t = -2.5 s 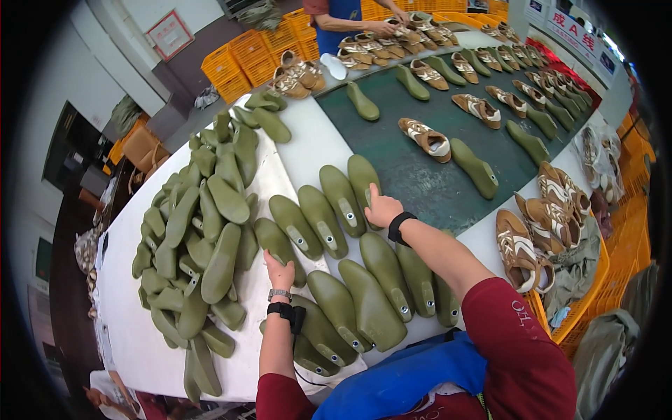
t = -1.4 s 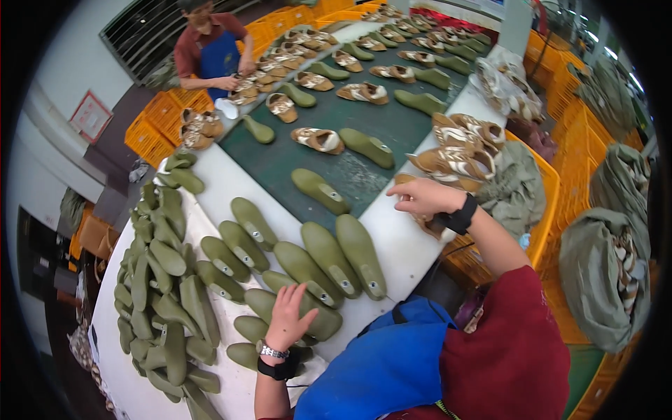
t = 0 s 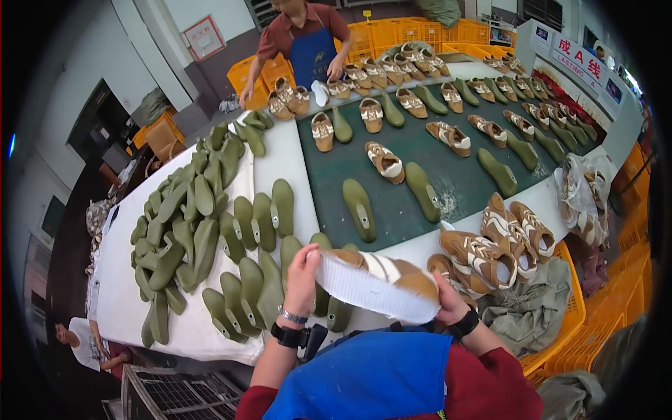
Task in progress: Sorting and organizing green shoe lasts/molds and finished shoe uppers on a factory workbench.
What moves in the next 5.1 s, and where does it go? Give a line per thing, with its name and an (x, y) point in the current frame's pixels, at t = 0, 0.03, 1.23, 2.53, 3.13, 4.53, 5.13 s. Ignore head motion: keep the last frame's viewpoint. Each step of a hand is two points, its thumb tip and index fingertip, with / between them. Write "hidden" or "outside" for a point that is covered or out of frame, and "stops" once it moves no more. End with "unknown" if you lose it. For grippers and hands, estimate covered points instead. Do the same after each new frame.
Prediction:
brown and white shoe upper: (376, 283) (376, 282) (370, 283) (373, 301) (374, 301) (334, 280) (322, 208)
left hand: (320, 255)/(318, 249) (321, 257)/(314, 246) (346, 309)/(354, 277) (334, 323)/(346, 324) (349, 321)/(356, 309) (333, 287)/(337, 271) (282, 306)/(270, 284)
right hand: (428, 274)/(408, 285) (426, 274)/(408, 284) (361, 309)/(358, 294) (370, 323)/(370, 310) (355, 326)/(356, 310) (337, 328)/(340, 313) (343, 245)/(343, 229)

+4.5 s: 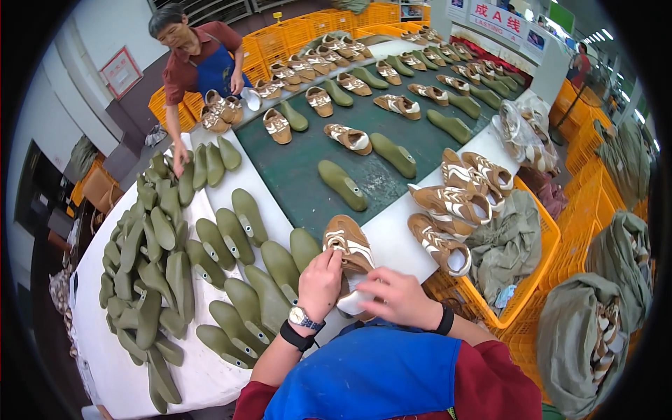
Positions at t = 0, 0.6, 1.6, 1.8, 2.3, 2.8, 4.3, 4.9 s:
brown and white shoe upper: (350, 255) (303, 196) (312, 154) stops
left hand: (339, 269)/(339, 252) (286, 312)/(267, 293) (290, 308)/(268, 293) (306, 281)/(290, 266) (313, 275)/(301, 267) stops
right hand: (365, 304)/(362, 288) (329, 229)/(324, 214) (329, 272)/(320, 260) (330, 295)/(323, 282) (332, 288)/(329, 282) stops

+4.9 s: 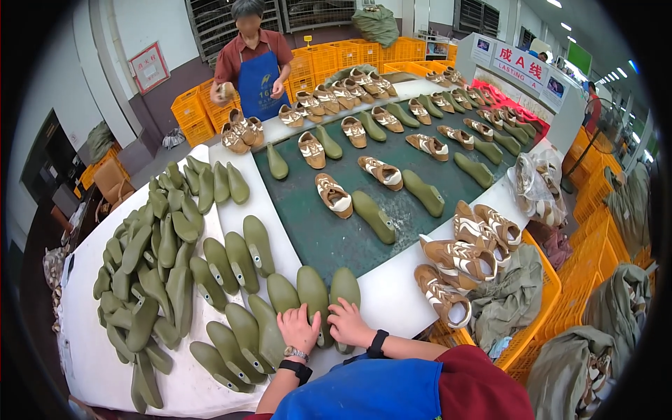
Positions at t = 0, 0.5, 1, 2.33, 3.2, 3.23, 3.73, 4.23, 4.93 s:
bunch of brown and white shoe uppers: (243, 132) (243, 132) (243, 132) (233, 204) (309, 231) (317, 230) (358, 282) (362, 283) (399, 279)
left hand: (317, 314)/(304, 306) (317, 314)/(304, 306) (317, 315)/(304, 306) (192, 198)/(201, 208) (308, 268)/(313, 258) (319, 281)/(322, 268) (353, 316)/(358, 310) (351, 328)/(350, 307) (377, 329)/(405, 303)
right hand: (334, 327)/(332, 322) (333, 327)/(331, 322) (334, 327)/(332, 323) (253, 177)/(243, 190) (369, 250)/(353, 239) (377, 259)/(360, 245) (406, 310)/(389, 309) (431, 280)/(411, 288) (429, 316)/(419, 301)

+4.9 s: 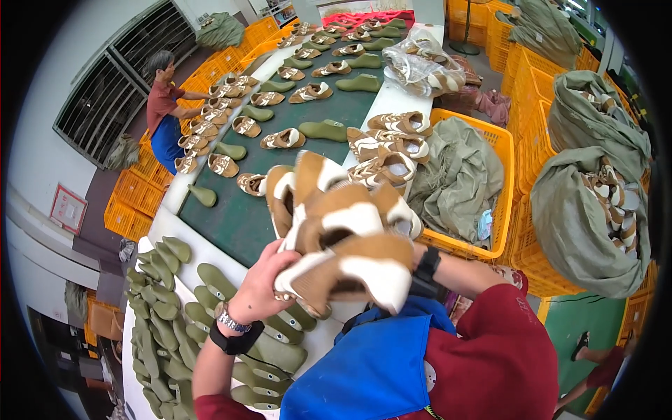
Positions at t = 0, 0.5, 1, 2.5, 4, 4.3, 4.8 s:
bunch of brown and white shoe uppers: (338, 231) (348, 253) (345, 250) (352, 242) (315, 259) stops
brown and white shoe upper: (382, 169) (382, 169) (382, 169) (382, 169) (322, 179) (337, 141) (372, 178)
left hand: (301, 294)/(301, 259) (301, 268)/(314, 265) (305, 262)/(314, 262) (339, 279)/(311, 247) (314, 343)/(295, 334) (308, 346)/(289, 338) (296, 345)/(279, 335)
right hand: (363, 250)/(348, 242) (363, 284)/(354, 272) (400, 258)/(402, 255) (409, 230)/(411, 217) (311, 185)/(302, 171) (367, 129)/(358, 124) (405, 179)/(407, 162)

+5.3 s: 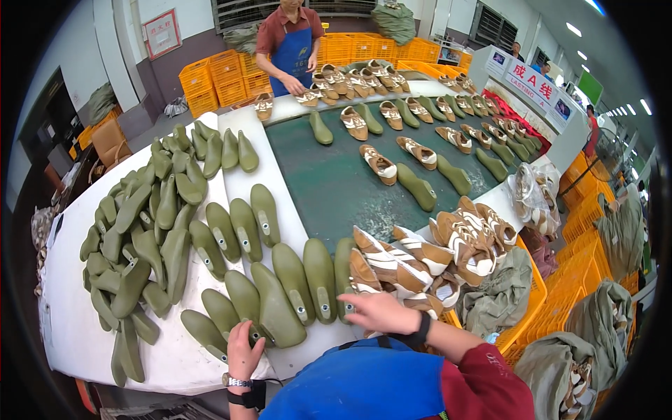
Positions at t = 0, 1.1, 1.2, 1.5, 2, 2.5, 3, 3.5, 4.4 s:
green shoe last: (320, 278) (333, 283) (339, 277) (385, 183) (363, 197) (366, 197) (378, 197) stops
left hand: (263, 343)/(249, 324) (275, 331)/(259, 312) (275, 331)/(259, 313) (275, 331)/(258, 312) (277, 336)/(260, 314) (275, 334)/(258, 313) (274, 332)/(255, 313) (273, 326)/(255, 308) (280, 321)/(267, 300)
right hand: (352, 313)/(346, 294) (352, 269)/(350, 265) (361, 263)/(359, 259) (397, 177)/(397, 171) (372, 214)/(364, 209) (378, 214)/(370, 209) (318, 261)/(305, 254) (305, 357)/(301, 350) (392, 281)/(396, 255)

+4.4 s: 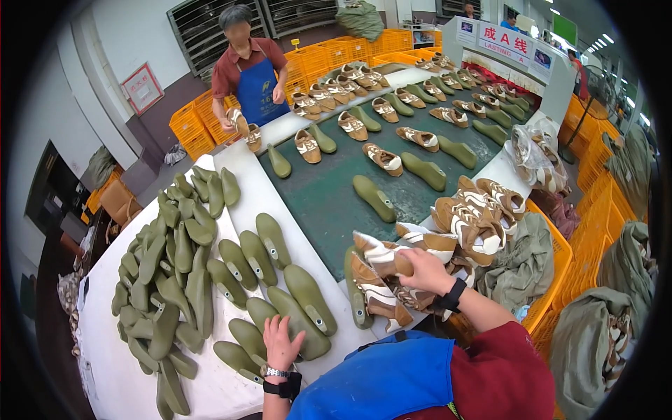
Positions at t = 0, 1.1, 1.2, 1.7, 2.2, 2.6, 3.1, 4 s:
brown and white shoe upper: (386, 255) (305, 283) (305, 292) (296, 321) (314, 334) (307, 364) (305, 368) (304, 384)
left hand: (303, 335)/(287, 319) (294, 292)/(305, 283) (289, 299)/(306, 292) (249, 303)/(259, 296) (251, 334)/(235, 330) (257, 396)/(257, 390) (240, 405)/(240, 397) outside/(239, 407)
right hand: (402, 278)/(400, 251) (336, 330)/(317, 302) (329, 333)/(308, 304) (350, 357)/(341, 341) (345, 337)/(333, 323) (327, 313)/(314, 327) (329, 314)/(313, 330) (341, 341)/(323, 342)

